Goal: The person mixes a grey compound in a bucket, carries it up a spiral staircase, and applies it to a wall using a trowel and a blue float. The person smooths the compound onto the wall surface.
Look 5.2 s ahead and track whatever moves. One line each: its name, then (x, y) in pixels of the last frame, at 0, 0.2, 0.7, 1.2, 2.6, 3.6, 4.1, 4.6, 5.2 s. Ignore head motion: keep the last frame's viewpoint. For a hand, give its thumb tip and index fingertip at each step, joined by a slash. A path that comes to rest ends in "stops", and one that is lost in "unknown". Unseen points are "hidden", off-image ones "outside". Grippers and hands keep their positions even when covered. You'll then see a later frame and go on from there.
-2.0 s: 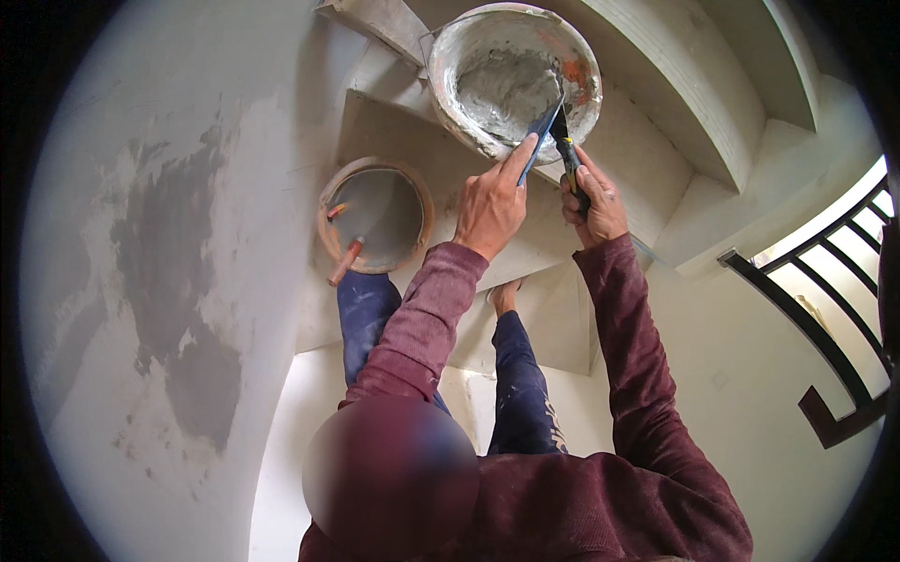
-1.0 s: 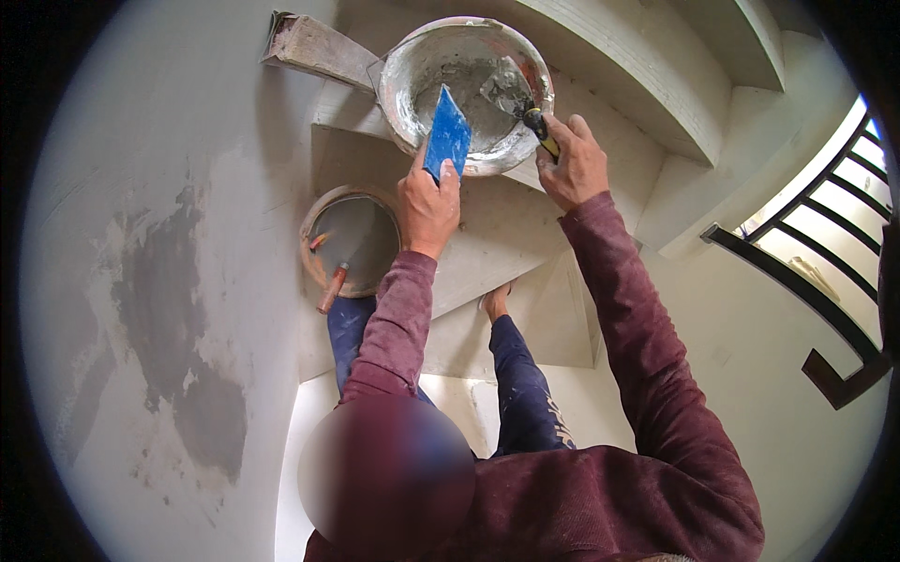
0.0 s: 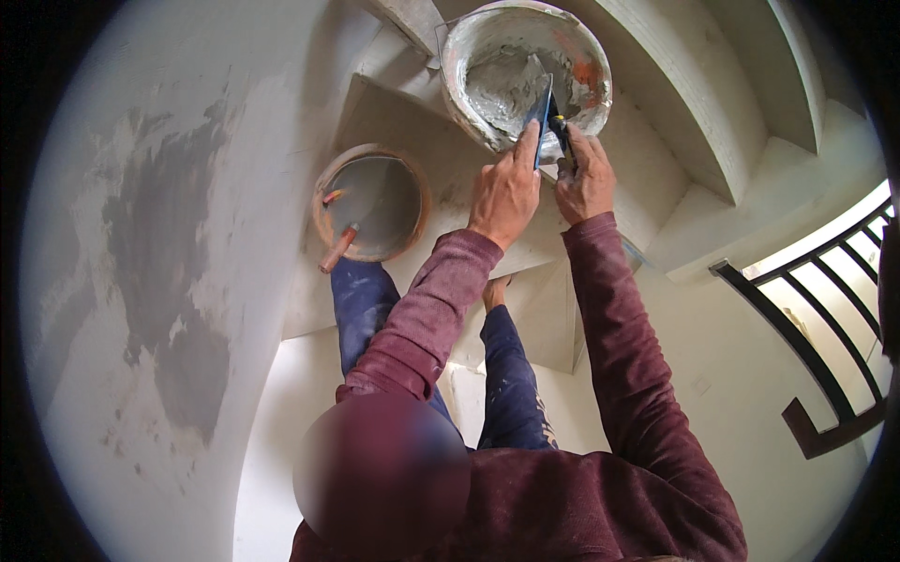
blue plastic float: (543, 121) (539, 119) (534, 116) (507, 113) (500, 113) (496, 125) (497, 140) (488, 123) (456, 76)
metal trowel with black and yellow handle: (558, 124) (562, 126) (571, 136) (586, 124) (584, 136) (581, 146) (563, 125) (563, 83) (530, 94)
left hand: (534, 168)/(533, 125) (530, 166)/(526, 121) (530, 152)/(524, 120) (505, 138)/(497, 118) (490, 126)/(489, 114) (490, 161)/(518, 146) (494, 173)/(524, 161) (466, 147)/(472, 121) (424, 107)/(417, 80)
right hand: (567, 165)/(569, 128) (576, 167)/(576, 130) (592, 187)/(587, 147) (592, 170)/(601, 134) (610, 159)/(603, 148) (611, 160)/(610, 159) (588, 132)/(589, 133) (570, 96)/(578, 93) (545, 96)/(554, 102)

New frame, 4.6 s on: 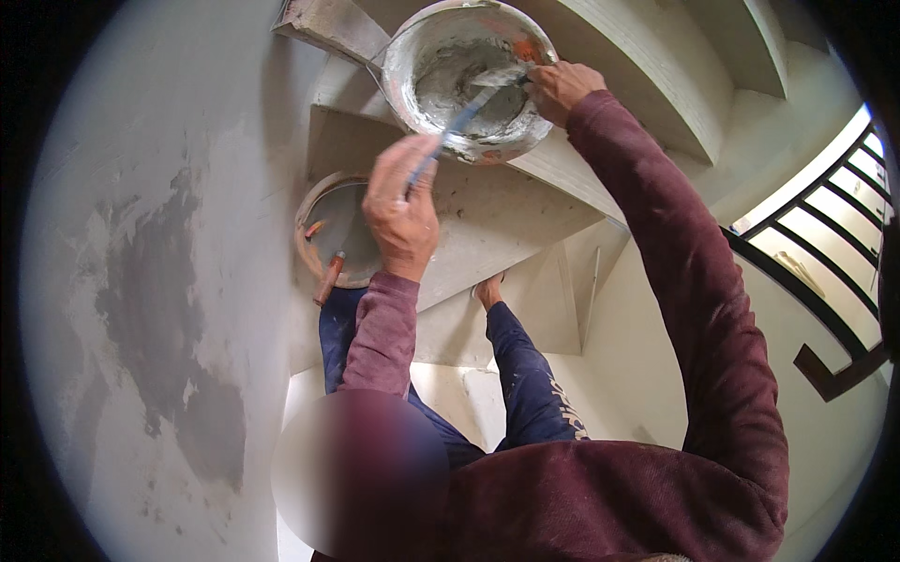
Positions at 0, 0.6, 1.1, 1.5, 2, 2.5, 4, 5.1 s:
blue plastic float: (447, 136) (407, 96) (393, 96) (396, 100) (389, 110) (387, 107) (386, 106) (458, 142)
metal trowel with black and yellow handle: (517, 77) (486, 95) (487, 104) (487, 98) (499, 75) (477, 74) (523, 99) (556, 120)
left hand: (430, 165)/(431, 138) (382, 133)/(370, 106) (375, 139)/(384, 123) (379, 139)/(385, 126) (379, 152)/(369, 131) (385, 150)/(384, 127) (385, 147)/(377, 125) (421, 173)/(416, 135)
right hand: (527, 89)/(533, 85) (501, 94)/(511, 98) (503, 97)/(511, 96) (509, 92)/(511, 88) (508, 80)/(510, 77) (500, 84)/(498, 80) (514, 86)/(514, 91) (601, 145)/(578, 113)

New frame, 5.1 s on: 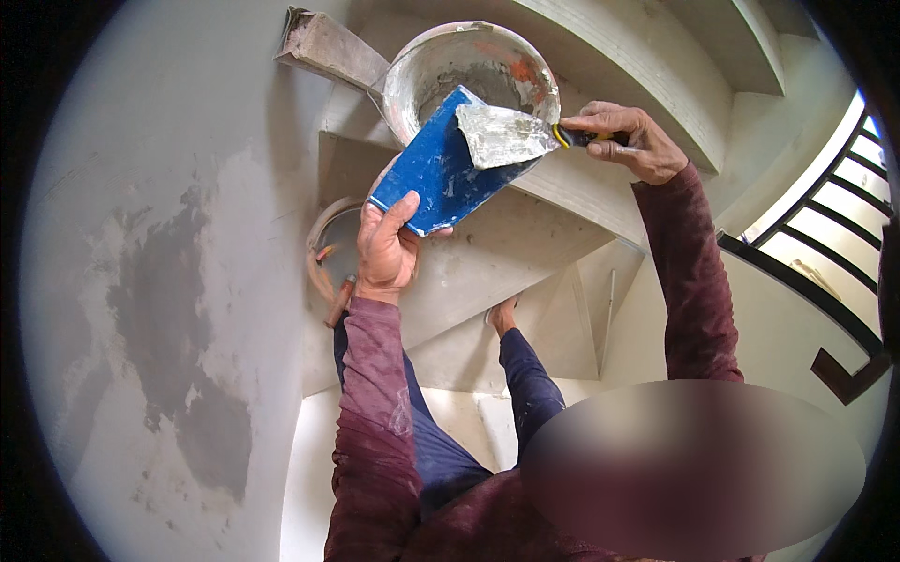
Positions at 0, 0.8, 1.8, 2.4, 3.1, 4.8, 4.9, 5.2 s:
blue plastic float: (450, 164) (448, 183) (372, 152) (362, 151) (418, 163) (467, 397) (465, 401) (478, 414)
metal trowel with black and yellow handle: (546, 136) (565, 134) (496, 107) (513, 122) (539, 143) (495, 155) stops
left hand: (414, 195)/(411, 159) (415, 217)/(416, 176) (345, 201)/(345, 173) (337, 200)/(335, 173) (396, 198)/(401, 170) (510, 438)/(488, 403) (510, 439)/(487, 402) outside
right hand: (592, 158)/(567, 127) (610, 156)/(586, 125) (502, 111)/(499, 108) (537, 108)/(520, 116) (588, 165)/(562, 137) (505, 426)/(476, 399) (508, 422)/(476, 394) (508, 439)/(467, 395)

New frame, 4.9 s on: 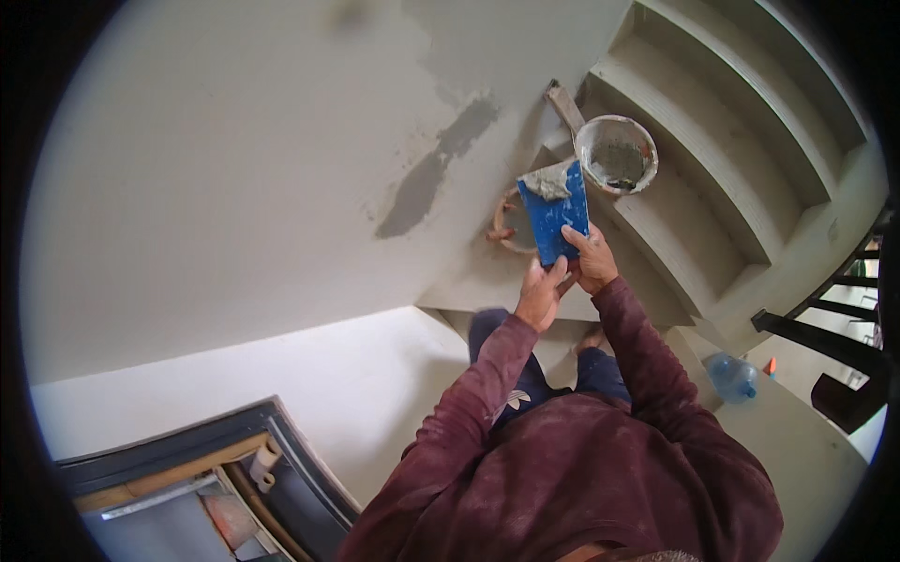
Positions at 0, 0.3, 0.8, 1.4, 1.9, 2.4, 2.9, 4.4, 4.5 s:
blue plastic float: (555, 209) (558, 209) (540, 199) (529, 155) (530, 142) (507, 146) (457, 194) (524, 136) (527, 130)
left hand: (561, 257)/(561, 241) (320, 261)/(305, 250) (147, 251)/(117, 258) (157, 238)/(125, 238) (164, 234)/(126, 236) (161, 243)/(122, 241) (164, 231)/(129, 224) (174, 210)/(137, 202) (174, 210)/(136, 203)
right hand: (567, 228)/(560, 217) (563, 229)/(557, 209) (538, 213)/(540, 196) (530, 164)/(531, 154) (528, 146)/(530, 137) (501, 156)/(503, 137) (456, 202)/(455, 187) (521, 136)/(521, 133) (521, 132)/(522, 128)

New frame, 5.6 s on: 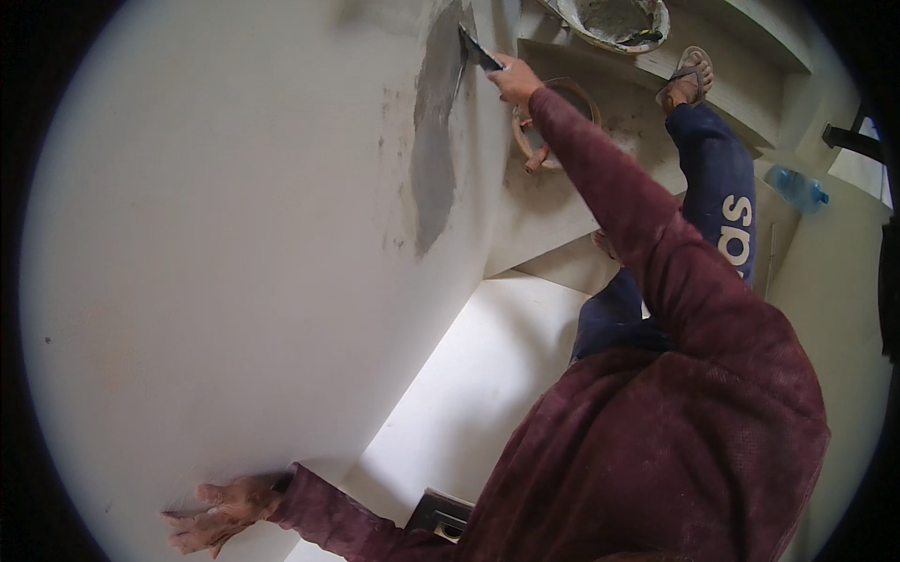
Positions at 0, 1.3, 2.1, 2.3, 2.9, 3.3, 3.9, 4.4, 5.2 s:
blue plastic float: (478, 52) (466, 213) (455, 240) (481, 237) (419, 63) (469, 48) (462, 62) (466, 47) (404, 186)
left hand: (197, 490)/(164, 517) (214, 478)/(167, 491) (248, 493)/(194, 496) (252, 488)/(198, 491) (259, 478)/(209, 485) stops
right hand: (487, 76)/(480, 54) (482, 216)/(469, 196) (470, 253)/(459, 235) (485, 234)/(475, 232) (429, 109)/(422, 63) (472, 77)/(468, 51) (466, 72)/(458, 50) (469, 72)/(455, 45) (428, 213)/(404, 176)

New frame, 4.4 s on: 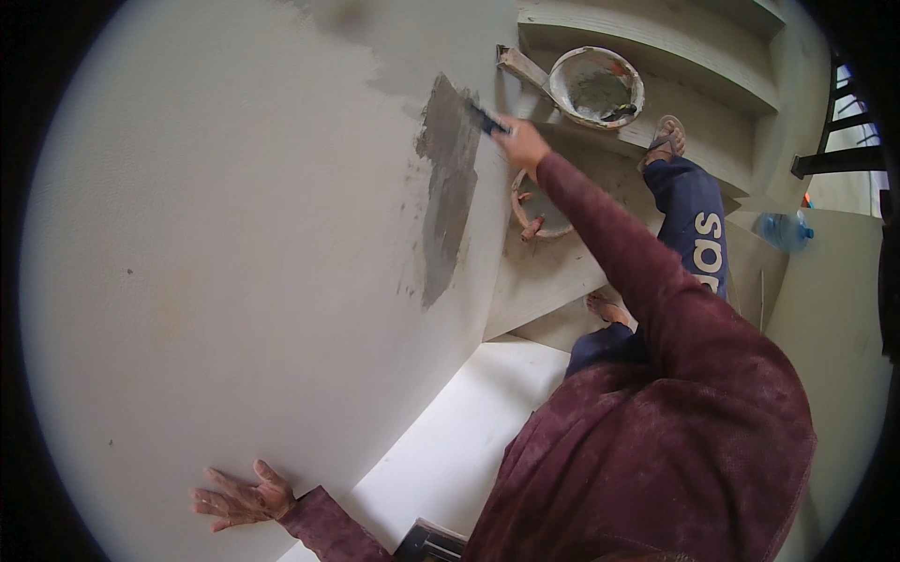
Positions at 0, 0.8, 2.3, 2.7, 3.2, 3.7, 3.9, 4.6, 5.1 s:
blue plastic float: (485, 119) (431, 227) (443, 260) (488, 93) (480, 99) (437, 197) (460, 190) (439, 284) (433, 315)
right hand: (487, 139)/(477, 118) (449, 252)/(433, 217) (458, 273)/(442, 250) (487, 113)/(487, 95) (482, 121)/(475, 98) (457, 217)/(438, 193) (471, 204)/(454, 179) (456, 290)/(435, 270) (443, 337)/(431, 303)

